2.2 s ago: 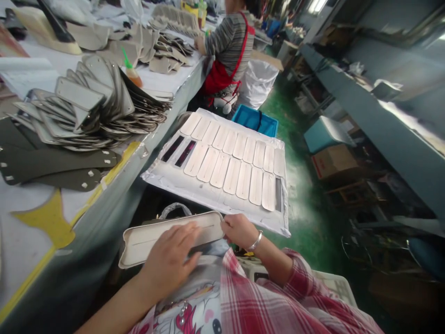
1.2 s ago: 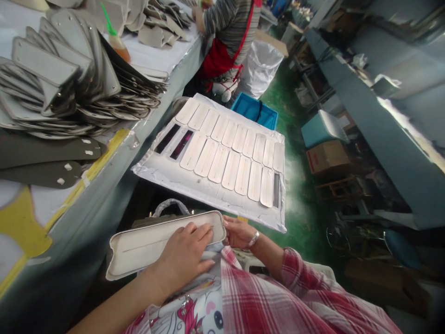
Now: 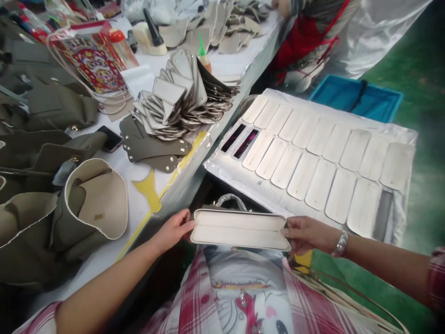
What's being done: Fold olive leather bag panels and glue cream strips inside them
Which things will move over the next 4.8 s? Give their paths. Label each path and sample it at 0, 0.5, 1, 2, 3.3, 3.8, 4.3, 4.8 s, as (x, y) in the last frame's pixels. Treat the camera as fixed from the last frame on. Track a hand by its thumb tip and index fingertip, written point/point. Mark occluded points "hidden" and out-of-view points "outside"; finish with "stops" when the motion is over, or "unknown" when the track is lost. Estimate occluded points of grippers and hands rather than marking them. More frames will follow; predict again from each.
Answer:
olive leather bag with cream base strip: (240, 229) (239, 241) (241, 246) (238, 240) (236, 238) (241, 242) (236, 242) (236, 239)
left hand: (196, 222)/(186, 227) (234, 229)/(242, 218) (256, 232)/(265, 231) (219, 226)/(235, 221) (195, 221)/(207, 214) (231, 254)/(241, 235) (267, 265)/(264, 264) (268, 255)/(264, 257)
right hand: (277, 233)/(289, 236) (289, 236)/(286, 221) (285, 236)/(278, 237) (258, 225)/(244, 223) (216, 220)/(212, 217) (283, 244)/(273, 224) (288, 270)/(285, 270) (285, 259)/(299, 257)

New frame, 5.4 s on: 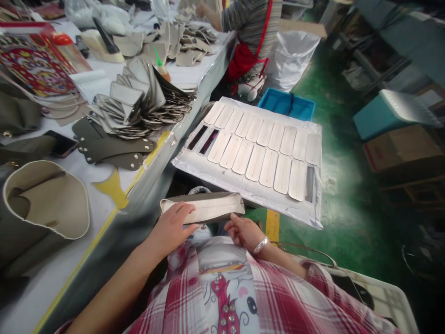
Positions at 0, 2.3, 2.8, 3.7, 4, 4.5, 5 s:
yellow plastic scraper tool: (113, 188) (113, 188) (112, 196) (252, 206) (248, 205) (247, 197) (246, 196)
left hand: (199, 222)/(198, 210) (160, 216)/(149, 191) (114, 221)/(118, 206) (230, 193)/(238, 192) (231, 191)/(242, 190) (228, 195)/(239, 197) (228, 187)/(232, 199)

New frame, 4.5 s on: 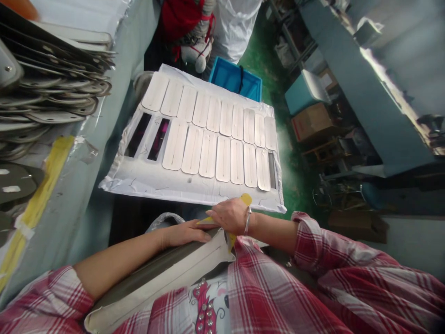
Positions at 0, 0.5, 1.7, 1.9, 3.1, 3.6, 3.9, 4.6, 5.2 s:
olive leather bag with cream base strip: (163, 278) (163, 280) (175, 279) (176, 279) (184, 266) (195, 270) (188, 268) (193, 319) (177, 295)
yellow plastic scraper tool: (228, 221) (227, 220) (236, 226) (236, 225) (232, 226) (236, 227) (228, 227) (302, 333) (266, 272)
left hand: (208, 239)/(222, 232) (205, 227)/(213, 235) (215, 237)/(207, 234) (216, 226)/(213, 223) (195, 228)/(200, 226) (240, 204)/(234, 200) (228, 209)/(222, 202) (287, 316)/(273, 319) (225, 271)/(218, 222)
right hand: (208, 213)/(217, 218) (204, 219)/(213, 221) (207, 223)/(201, 214) (210, 223)/(205, 214) (208, 218)/(207, 211) (206, 218)/(202, 206) (203, 222)/(198, 213) (274, 289)/(266, 284) (250, 262)/(252, 258)

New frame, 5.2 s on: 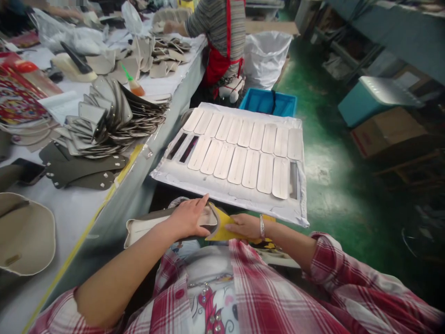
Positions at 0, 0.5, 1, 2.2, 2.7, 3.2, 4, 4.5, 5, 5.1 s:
yellow plastic scraper tool: (226, 226) (224, 223) (223, 224) (220, 203) (239, 225) (220, 219) (215, 223) (230, 191) (228, 181) (227, 179)
left hand: (205, 232)/(207, 195) (208, 223)/(212, 195) (204, 218)/(213, 198) (211, 224)/(212, 198) (207, 223)/(211, 197) (205, 218)/(209, 195) (209, 225)/(203, 192) (208, 232)/(205, 204) stops
right hand: (224, 228)/(232, 232) (222, 223)/(232, 231) (219, 223)/(228, 229) (209, 221)/(209, 213) (239, 227)/(240, 227) (219, 221)/(225, 226) (212, 221)/(218, 224) (220, 187)/(219, 189) (214, 178)/(215, 183) (216, 176)/(217, 181)

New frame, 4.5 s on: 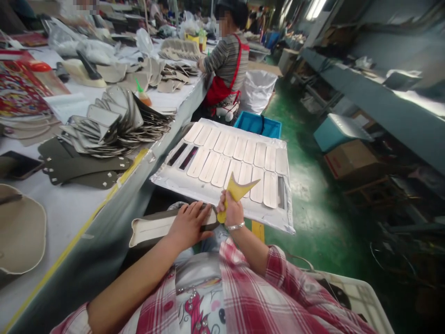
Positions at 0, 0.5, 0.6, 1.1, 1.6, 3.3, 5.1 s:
yellow plastic scraper tool: (234, 194) (231, 186) (231, 185) (222, 188) (221, 196) (204, 193) (138, 210)
left hand: (211, 232)/(210, 206) (211, 232)/(210, 206) (210, 231)/(209, 206) (210, 232)/(209, 207) (209, 232)/(205, 206) (205, 235)/(198, 206) (120, 232)/(134, 225)
right hand: (227, 190)/(224, 193) (219, 183)/(219, 187) (222, 181)/(221, 186) (214, 186)/(214, 189) (210, 195)/(212, 197) (195, 195)/(198, 200) (117, 220)/(135, 215)

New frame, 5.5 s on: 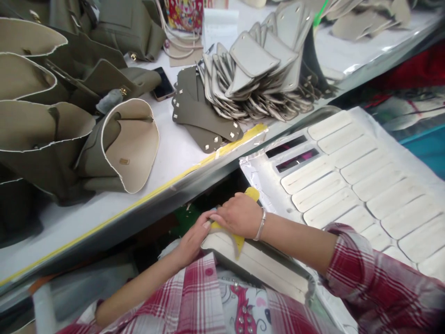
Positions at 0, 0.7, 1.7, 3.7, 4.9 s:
olive leather bag with cream base strip: (256, 263) (254, 273) (249, 286) hidden (236, 276)
yellow plastic scraper tool: (235, 220) (278, 276) (187, 270) (239, 245) (211, 197)
left hand: (208, 222)/(216, 213) (212, 223)/(225, 220) (190, 225)/(218, 224) unknown
right hand: (212, 217)/(222, 216) (264, 244)/(272, 258) (191, 265)/(186, 268) (250, 251)/(247, 229) (193, 195)/(198, 186)

